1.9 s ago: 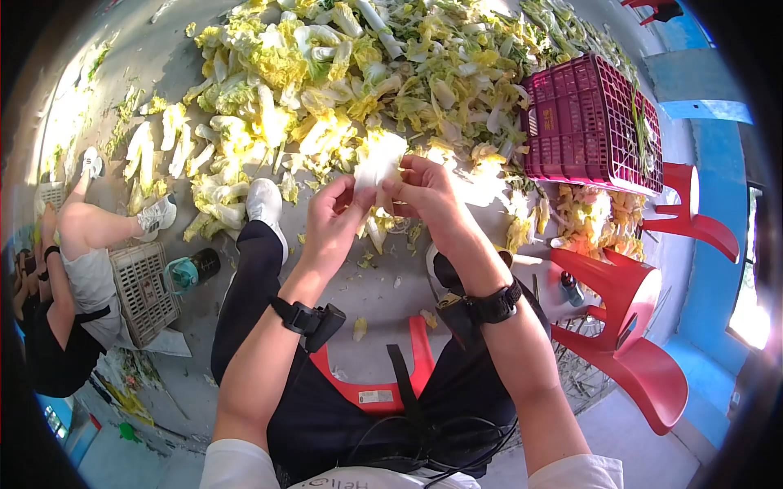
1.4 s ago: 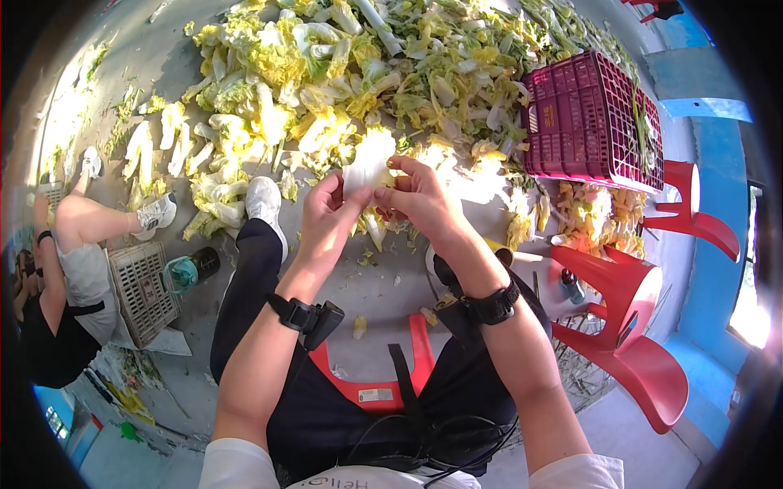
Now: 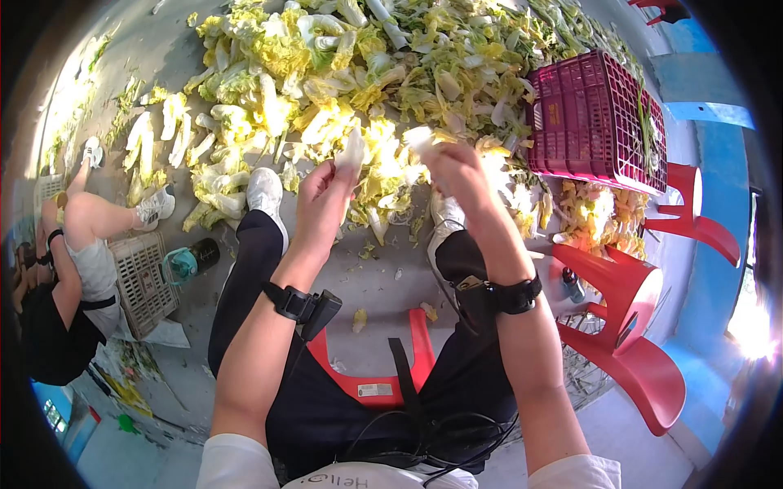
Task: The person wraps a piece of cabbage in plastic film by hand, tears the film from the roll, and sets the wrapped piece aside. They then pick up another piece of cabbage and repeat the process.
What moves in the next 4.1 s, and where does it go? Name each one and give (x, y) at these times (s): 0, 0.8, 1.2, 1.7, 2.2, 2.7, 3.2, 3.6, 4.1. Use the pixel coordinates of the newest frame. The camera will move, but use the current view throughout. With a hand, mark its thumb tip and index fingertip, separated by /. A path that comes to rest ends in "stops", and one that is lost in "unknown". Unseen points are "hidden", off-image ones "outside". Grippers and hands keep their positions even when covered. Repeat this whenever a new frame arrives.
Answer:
white cabbage leaf piece: (350, 154) (388, 170) (398, 162) (377, 162) (385, 159) (379, 176) (371, 173) (343, 195) (342, 163)
left hand: (351, 166)/(357, 173) (378, 185)/(377, 164) (391, 187)/(386, 177) (382, 184)/(378, 185) (389, 189)/(382, 179) (375, 179)/(378, 179) (364, 170)/(374, 177) (335, 161)/(342, 172) (326, 157)/(331, 166)
right hand: (428, 152)/(422, 163) (394, 158)/(386, 156) (400, 153)/(394, 146) (384, 172)/(383, 156) (378, 176)/(385, 159) (385, 174)/(389, 166) (378, 175)/(375, 179) (368, 186)/(371, 182) (497, 127)/(517, 120)

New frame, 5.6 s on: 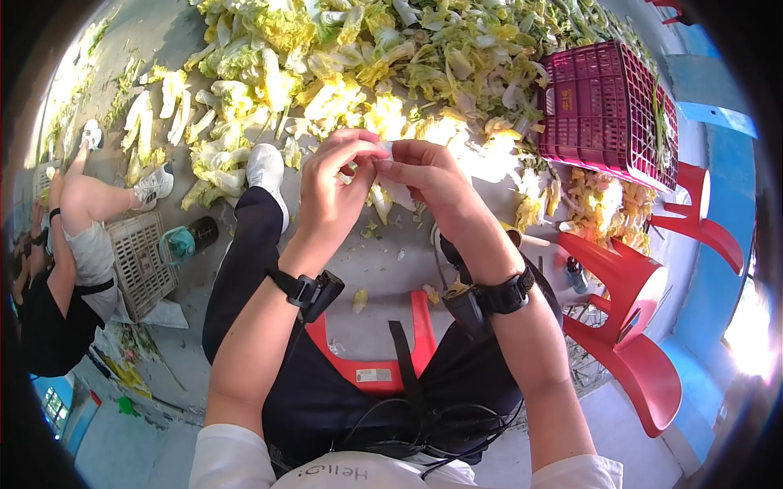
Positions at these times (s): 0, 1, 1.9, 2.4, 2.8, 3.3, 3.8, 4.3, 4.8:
white cabbage leaf piece: (390, 174) (390, 164) (405, 143) hidden hidden hidden hidden hidden hidden
left hand: (370, 160)/(381, 148) (384, 159)/(379, 150) (383, 164)/(384, 123) (396, 157)/(387, 125) (384, 177)/(380, 153) (430, 205)/(439, 184) (430, 211)/(433, 199) (574, 479)/(557, 471) (384, 164)/(373, 143)
right hand: (382, 159)/(377, 154) (390, 164)/(390, 159) (428, 131)/(422, 116) (466, 113)/(469, 97) (457, 131)/(457, 97) (448, 111)/(453, 87) (401, 97)/(400, 89) (384, 112)/(379, 103) (405, 117)/(394, 109)

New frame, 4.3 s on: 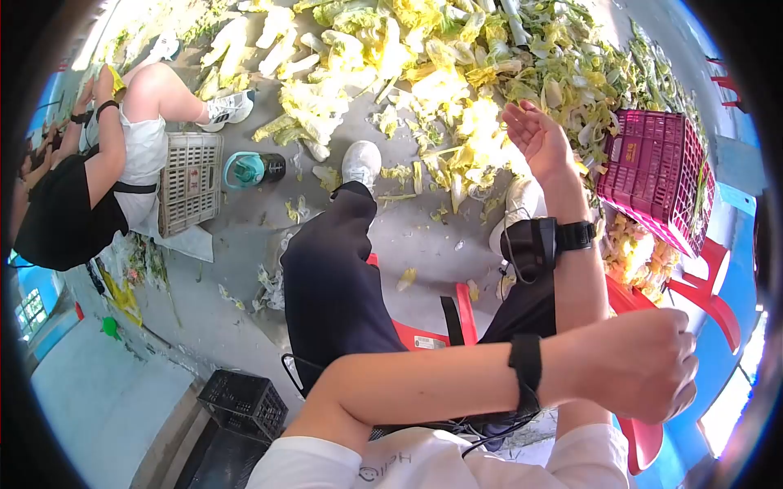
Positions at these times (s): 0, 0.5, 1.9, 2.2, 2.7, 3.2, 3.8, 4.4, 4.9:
bunch of yellow cabbage leaves: hidden hidden hidden (442, 89) (452, 90) (510, 74) (545, 129) (560, 137) (560, 91)
left hand: (664, 389)/(657, 380) (603, 148)/(605, 134) (463, 17)/(450, 5) (469, 21)/(442, 3) (475, 19)/(455, 7) (507, 69)/(483, 54) (557, 118)/(552, 98) (549, 139)/(548, 110) (544, 102)/(535, 83)
right hand: (528, 112)/(522, 104) (548, 122)/(537, 113) (416, 97)/(406, 74) (431, 111)/(431, 90) (435, 101)/(439, 84) (523, 112)/(534, 100) (557, 112)/(554, 110) (568, 122)/(567, 117) (468, 183)/(468, 178)

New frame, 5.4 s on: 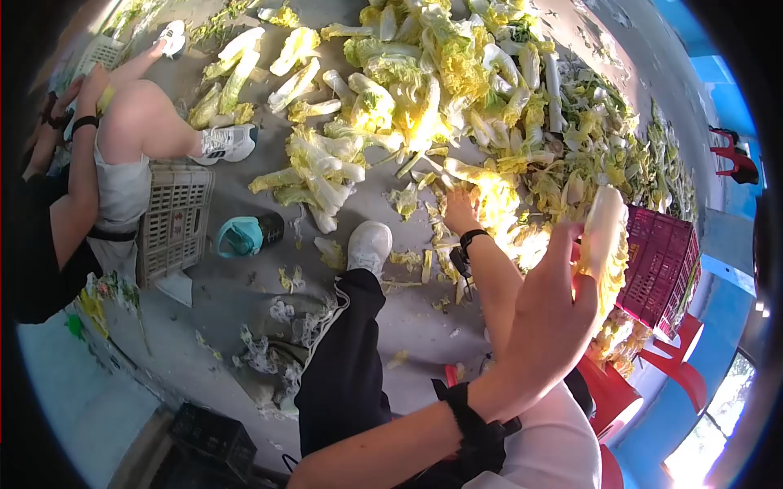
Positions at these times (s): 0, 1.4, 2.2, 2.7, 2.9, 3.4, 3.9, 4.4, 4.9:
bunch of yellow cabbage leaves: (604, 251) (603, 283) (608, 324) (619, 302) (621, 267) (605, 267) (609, 301) (585, 284) (602, 299)
left hand: (580, 274)/(578, 236) (603, 280)/(601, 266) (618, 319)/(611, 309) (623, 309)/(607, 298) (621, 281)/(606, 271) (598, 279)/(585, 270) (623, 305)/(610, 293) (594, 288)/(588, 264) (609, 276)/(606, 263)
right hand: (449, 213)/(448, 190) (596, 305)/(606, 301) (591, 278)/(588, 267) (516, 242)/(524, 228) (506, 217)/(517, 199) (500, 213)/(505, 198) (582, 243)/(579, 236) (611, 311)/(623, 277) (609, 316)/(616, 288)

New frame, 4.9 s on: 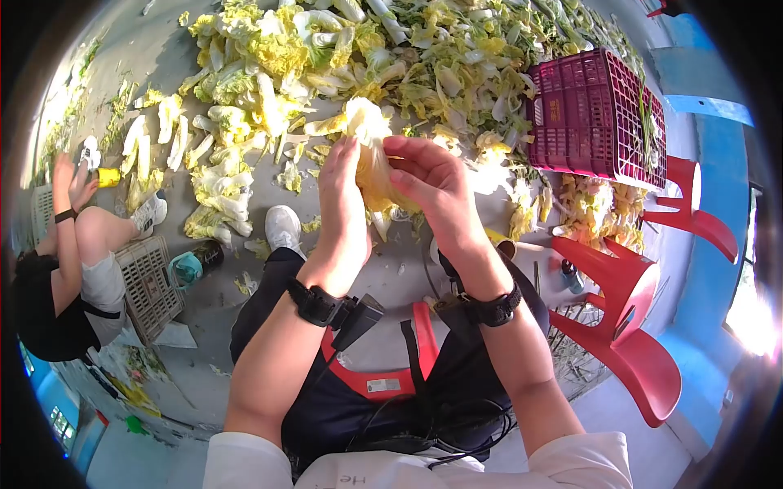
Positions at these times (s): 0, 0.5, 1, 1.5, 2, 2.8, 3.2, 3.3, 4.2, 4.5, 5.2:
bunch of yellow cabbage leaves: (372, 165) (387, 172) (360, 168) (354, 164) (419, 189) (252, 137) (293, 141) (306, 136) (349, 168) (329, 162) (390, 165)
pale green cabbage leaf: (371, 132) (377, 135) (388, 160) (466, 111) hidden hidden hidden hidden hidden hidden hidden
left hand: (351, 139)/(365, 128) (388, 152)/(384, 138) (366, 139)/(356, 131) (360, 138)/(354, 133) (425, 178)/(424, 175) (243, 144)/(262, 139) (288, 142)/(303, 146) (301, 144)/(311, 142) (349, 164)/(355, 153) (333, 150)/(334, 143) (375, 139)/(390, 136)
right hand: (393, 177)/(388, 143) (400, 174)/(397, 149) (407, 181)/(399, 161) (482, 124)/(488, 111) (458, 138)/(457, 120) (334, 163)/(332, 145) (310, 186)/(291, 166) (317, 188)/(295, 173) (367, 139)/(367, 115) (437, 155)/(449, 111) (397, 163)/(395, 126)

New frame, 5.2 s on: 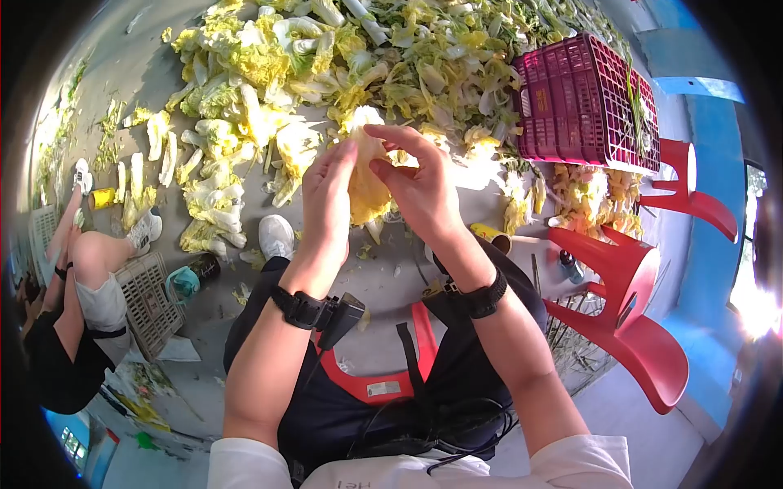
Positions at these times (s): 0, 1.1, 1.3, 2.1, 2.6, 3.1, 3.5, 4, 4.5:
bunch of yellow cabbage leaves: (367, 169) (355, 193) (299, 166) (293, 160) (313, 164) (337, 150) (335, 154) (303, 162) (358, 197)
left hand: (350, 144)/(366, 139) (348, 187)/(358, 181) (292, 170)/(306, 164) (283, 154)/(295, 143) (314, 156)/(312, 141) (340, 151)/(339, 138) (344, 158)/(345, 145) (292, 150)/(297, 143) (351, 187)/(339, 166)
right hand: (374, 166)/(368, 129) (368, 200)/(363, 187) (339, 175)/(328, 163) (363, 131)/(359, 131) (375, 152)/(386, 126) (352, 191)/(350, 146) (355, 186)/(348, 144) (335, 193)/(341, 167) (399, 182)/(396, 175)

